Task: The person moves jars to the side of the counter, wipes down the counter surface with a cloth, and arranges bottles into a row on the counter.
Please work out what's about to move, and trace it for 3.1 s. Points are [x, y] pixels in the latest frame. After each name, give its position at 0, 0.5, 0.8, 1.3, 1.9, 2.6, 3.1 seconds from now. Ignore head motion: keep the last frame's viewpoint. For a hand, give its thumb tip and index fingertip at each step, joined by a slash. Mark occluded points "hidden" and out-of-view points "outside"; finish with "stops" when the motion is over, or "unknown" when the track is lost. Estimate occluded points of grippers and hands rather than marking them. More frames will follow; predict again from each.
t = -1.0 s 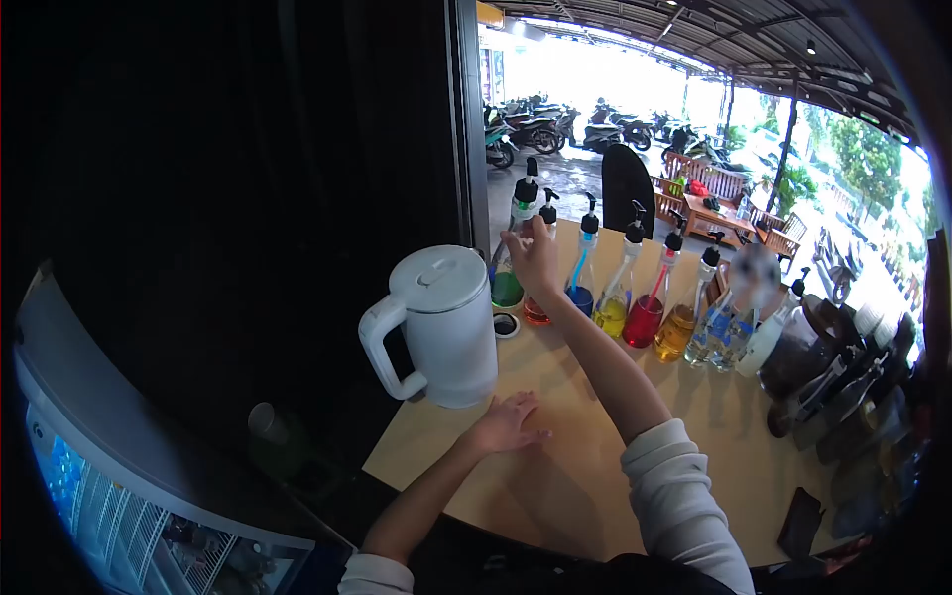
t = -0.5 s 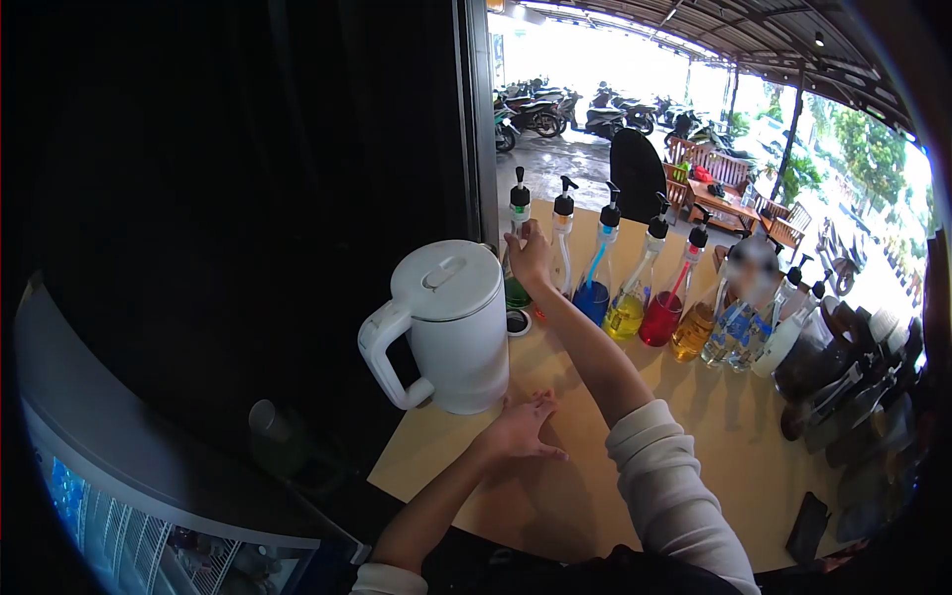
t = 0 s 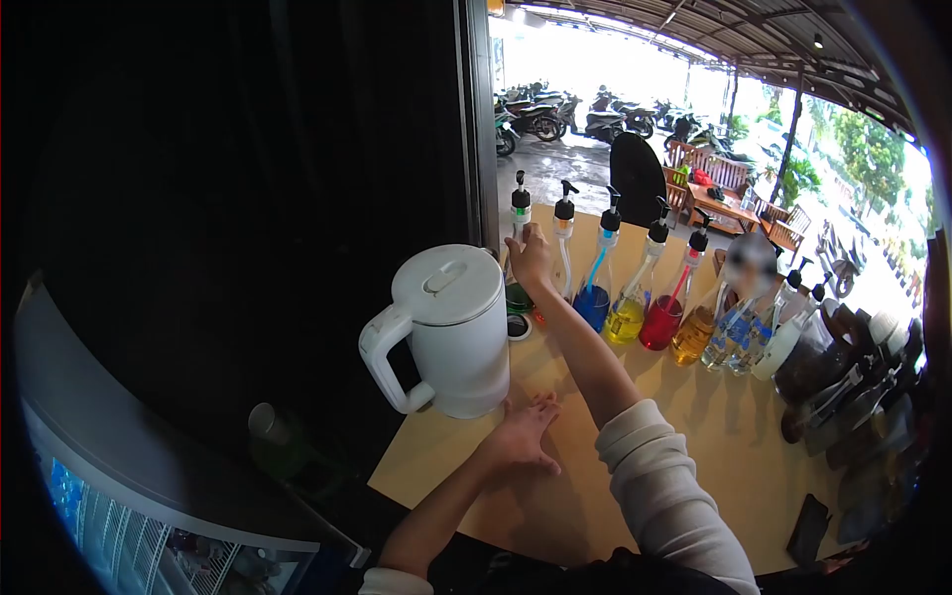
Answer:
pump bottle with a little brown syrup: [821, 403] [821, 403] [821, 403] [825, 408] [802, 388] [599, 341] [554, 303]
left hand: [556, 474]/[556, 409] [554, 474]/[555, 408] [569, 466]/[570, 408] [754, 485]/[761, 456] [727, 475]/[731, 448] [593, 426]/[568, 379] [561, 436]/[546, 398]
right hand: [507, 237]/[523, 232] [505, 268]/[536, 240] [562, 355]/[565, 353] [820, 414]/[843, 410] [798, 393]/[818, 381] [586, 352]/[611, 329] [536, 306]/[566, 292]

